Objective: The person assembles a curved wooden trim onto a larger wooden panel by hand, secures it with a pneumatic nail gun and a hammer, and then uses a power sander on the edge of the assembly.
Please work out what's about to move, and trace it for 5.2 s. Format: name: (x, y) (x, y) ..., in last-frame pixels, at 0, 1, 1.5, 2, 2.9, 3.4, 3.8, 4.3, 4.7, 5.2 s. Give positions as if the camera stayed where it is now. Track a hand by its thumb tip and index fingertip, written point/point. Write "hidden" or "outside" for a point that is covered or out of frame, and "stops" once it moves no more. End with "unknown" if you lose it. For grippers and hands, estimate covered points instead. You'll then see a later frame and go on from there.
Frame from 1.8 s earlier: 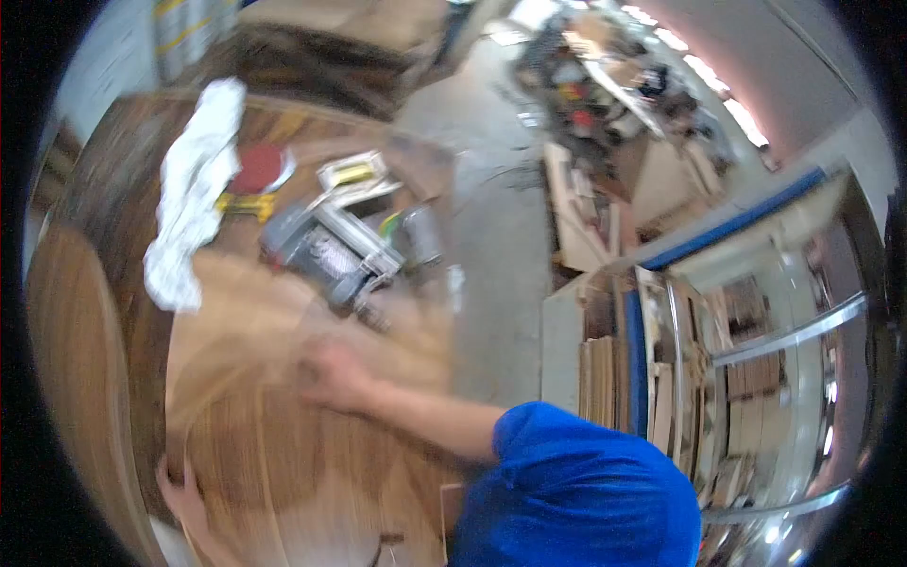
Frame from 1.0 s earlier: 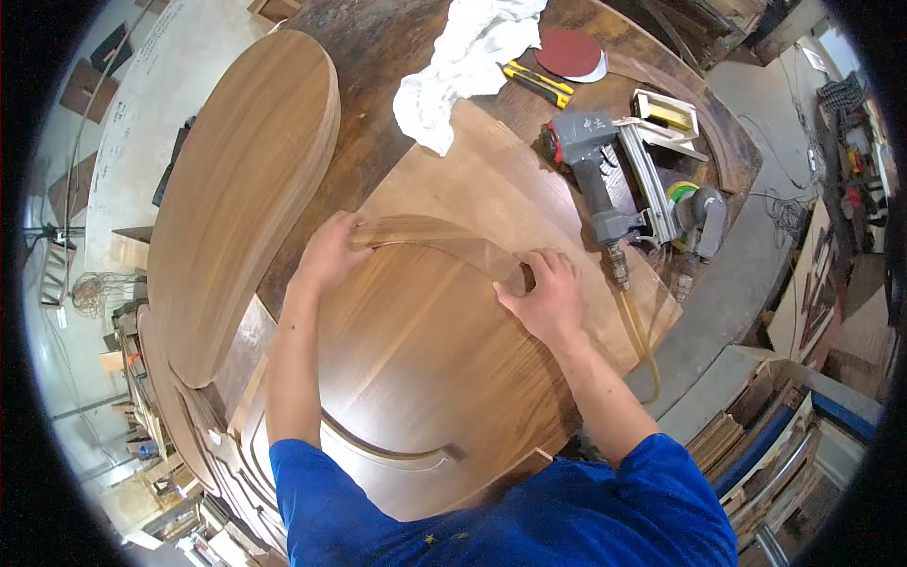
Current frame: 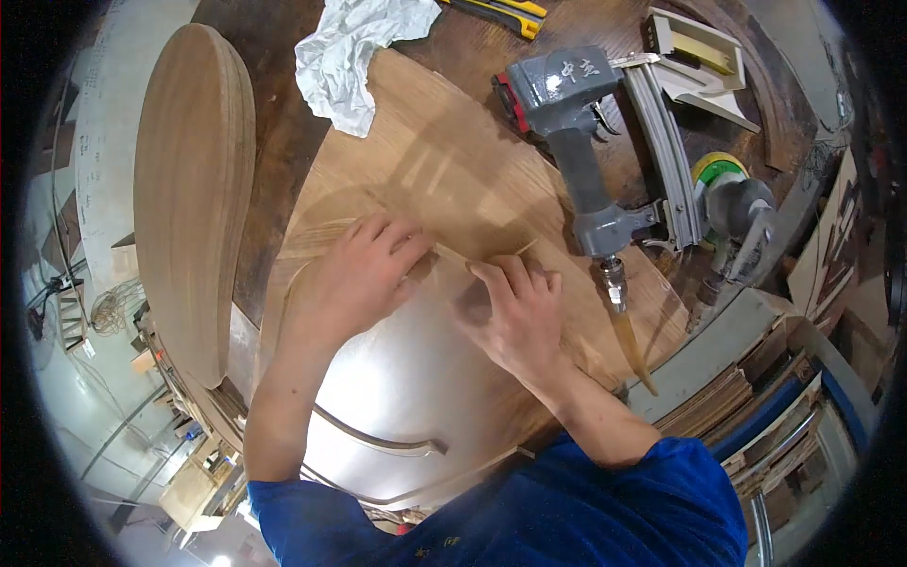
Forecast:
curved wooden trim piece: (385, 231) (386, 232) (389, 228) (344, 233) (345, 226) (360, 231) (355, 234) (358, 252) (344, 245) (341, 233)
left hand: (406, 283)/(423, 241) (406, 277)/(427, 239) (330, 291)/(290, 252) (300, 287)/(277, 271) (299, 289)/(279, 273) (300, 294)/(279, 276) (302, 303)/(279, 286) (306, 319)/(281, 298) (307, 313)/(281, 293) (305, 297)/(280, 280)
right hand: (465, 304)/(477, 268) (467, 310)/(488, 271) (477, 303)/(494, 264) (496, 287)/(500, 255) (517, 281)/(527, 251) (499, 295)/(506, 259) (406, 286)/(400, 223) (409, 278)/(395, 230) (411, 273)/(390, 222) (433, 255)/(429, 206)

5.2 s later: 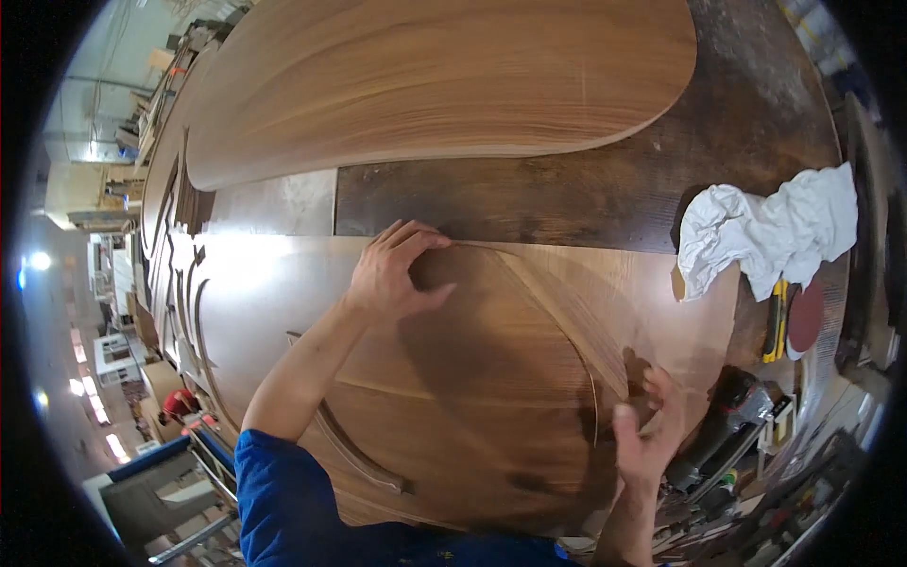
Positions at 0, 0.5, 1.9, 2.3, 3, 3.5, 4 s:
curved wooden trim piece: (556, 293) (569, 296) (557, 313) (563, 314) (601, 324) (603, 327) (602, 343)
gray pneumatic nail gun: (726, 425) (726, 425) (472, 329) (491, 322) (671, 512) (688, 501) (673, 498)
left hand: (444, 284)/(439, 243) (457, 276)/(449, 238) (473, 268)/(470, 230) (475, 271)/(469, 228) (512, 281)/(515, 232) (569, 370)/(615, 355) (567, 385)/(612, 377)
right hand: (621, 409)/(651, 378) (716, 431)/(767, 414) (485, 307)/(488, 298) (494, 297)/(501, 291) (659, 503)/(690, 473) (667, 505)/(714, 465) (658, 519)/(706, 466)

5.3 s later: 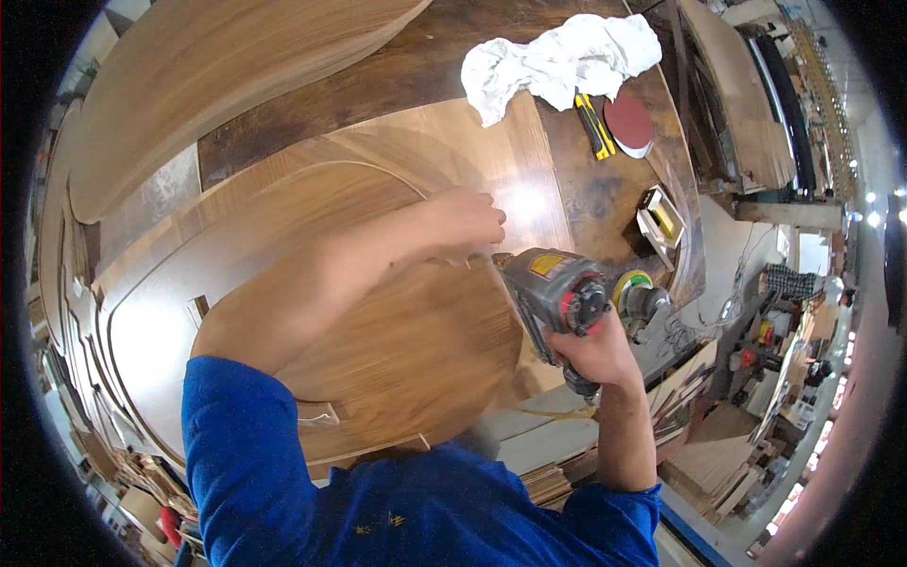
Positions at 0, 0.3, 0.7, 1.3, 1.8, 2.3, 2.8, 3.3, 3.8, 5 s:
curved wooden trim piece: (394, 159) (388, 154) (388, 153) (384, 154) (440, 179) (444, 188) (428, 184) (407, 168) (385, 159) (384, 163)
gray pneumatic nail gun: (553, 301) (542, 290) (544, 285) (578, 272) (566, 231) (566, 231) (566, 231) (568, 227) (571, 216) (513, 196)
left hand: (463, 248)/(477, 241) (464, 254)/(479, 242) (467, 249)/(481, 242) (467, 250)/(482, 238) (418, 213)/(436, 175) (353, 187)/(351, 142) (341, 186)/(328, 138) (341, 140)/(326, 132) (304, 142)/(293, 148) (304, 137)/(296, 140)
right hand: (548, 333)/(550, 293) (526, 317)/(528, 275) (527, 309)/(528, 273) (572, 291)/(573, 275) (476, 269)/(507, 231) (455, 280)/(480, 247) (452, 286)/(481, 247) (539, 247)/(569, 220) (542, 215)/(554, 177) (474, 197)/(486, 188)

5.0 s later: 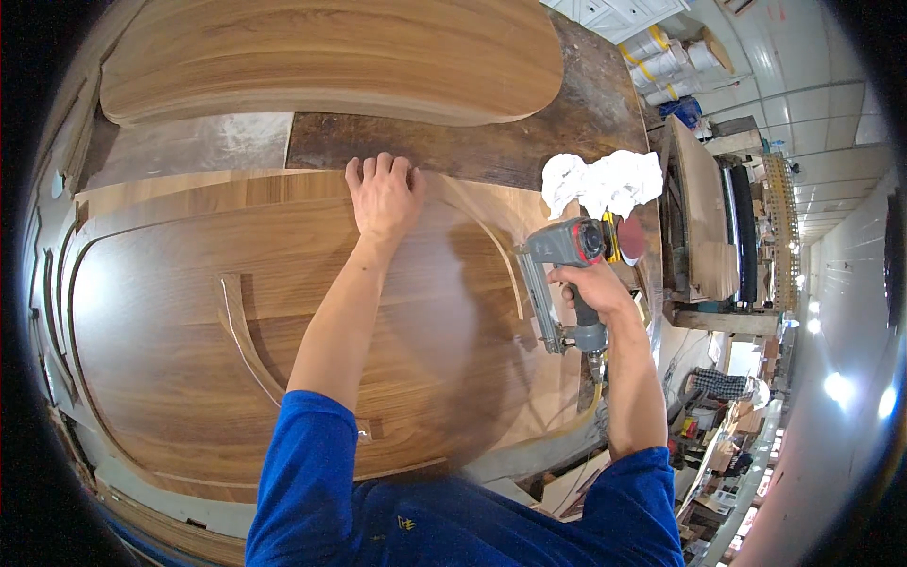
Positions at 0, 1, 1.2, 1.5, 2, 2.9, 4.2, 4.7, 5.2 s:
curved wooden trim piece: (489, 224) (483, 216) (495, 222) (489, 226) (487, 236) (480, 241) stops
gray pneumatic nail gun: (564, 276) (546, 235) (580, 247) (585, 271) stops
left hand: (416, 170)/(403, 168) (403, 169)/(393, 165) (414, 173)/(406, 167) (406, 171)/(400, 162) (395, 176)/(387, 160) (411, 423)/(410, 406) (229, 457)/(212, 466) (191, 467)/(182, 463) unknown
right hand: (553, 271)/(555, 267) (527, 224)/(534, 210) (570, 245)/(595, 214) (508, 299)/(531, 271) (501, 321)/(528, 304) (539, 334)/(547, 320) (506, 360)/(512, 333) (501, 360)/(508, 344) (512, 428)/(527, 417)

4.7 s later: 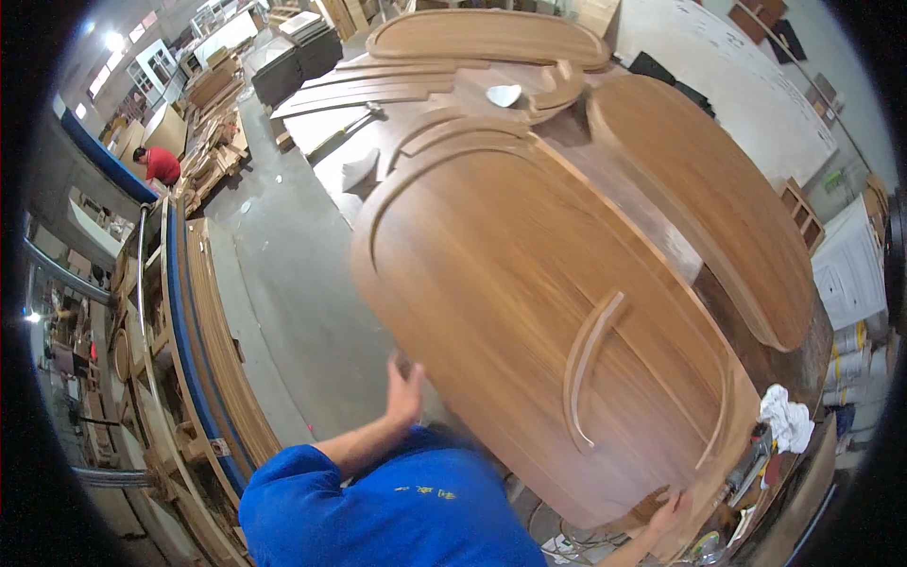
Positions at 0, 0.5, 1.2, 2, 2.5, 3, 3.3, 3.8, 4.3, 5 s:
curved wooden trim piece: (734, 397) (734, 397) (734, 397) (713, 412) (722, 424) (724, 424) (724, 423) (725, 416) stops
hammer with black and yellow handle: (344, 132) (344, 132) (476, 199) (668, 505) (682, 493) (680, 490) (673, 488) (702, 478) stops
left hand: (419, 363)/(397, 349) (331, 156)/(322, 144) (444, 223)/(440, 230) (686, 436)/(693, 433) (690, 438)/(691, 439) (687, 437)/(689, 438) (686, 436)/(688, 438) (680, 435)/(691, 431) (699, 396)/(704, 383) (714, 342)/(705, 329)
right hand: (679, 491)/(685, 486) (642, 541)/(650, 542) (521, 304)/(556, 296) (669, 500)/(655, 500) (681, 487)/(667, 488) (677, 489)/(666, 491) (669, 486)/(660, 488) (700, 475)/(720, 466) (678, 458)/(695, 452) (684, 457)/(693, 454)

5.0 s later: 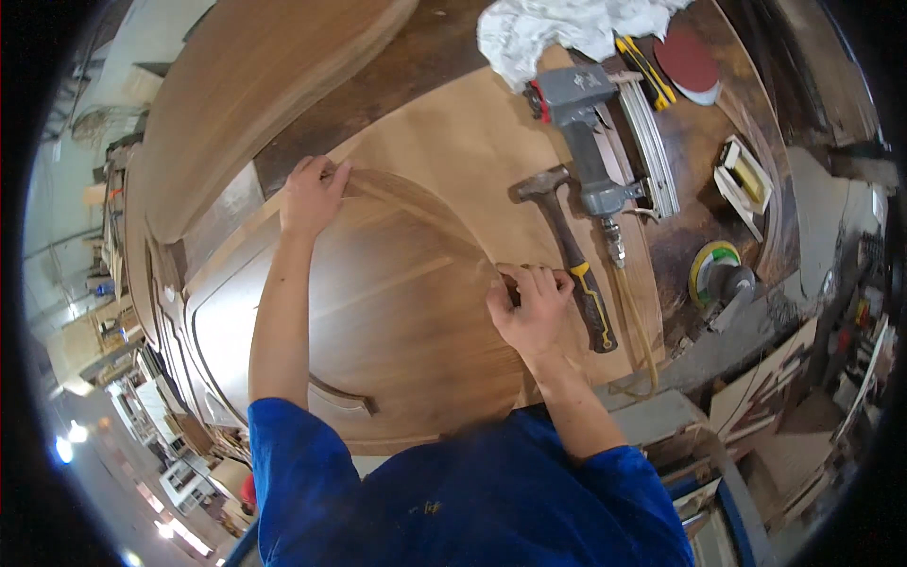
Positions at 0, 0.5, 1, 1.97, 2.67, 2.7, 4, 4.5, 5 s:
curved wooden trim piece: (432, 210) (393, 220) stops
curved wooden trim piece: (323, 393) (323, 393) (329, 366) (438, 459) (522, 463) (525, 462) (479, 442) (492, 425) (486, 418)
left hand: (348, 164)/(333, 168) (273, 368)/(264, 370) (339, 374)/(327, 343) (448, 447)/(451, 398) (519, 456)/(528, 415) (527, 453)/(535, 412) (462, 452)/(427, 437) (457, 436)/(443, 418) (454, 440)/(441, 424)
right hand: (501, 285)/(505, 273) (504, 273)/(514, 253) (485, 382)/(489, 360) (463, 475)/(470, 433) (544, 449)/(515, 470) (549, 446)/(523, 469) (520, 419)/(485, 421) (521, 410)/(489, 407) (514, 409)/(486, 401)

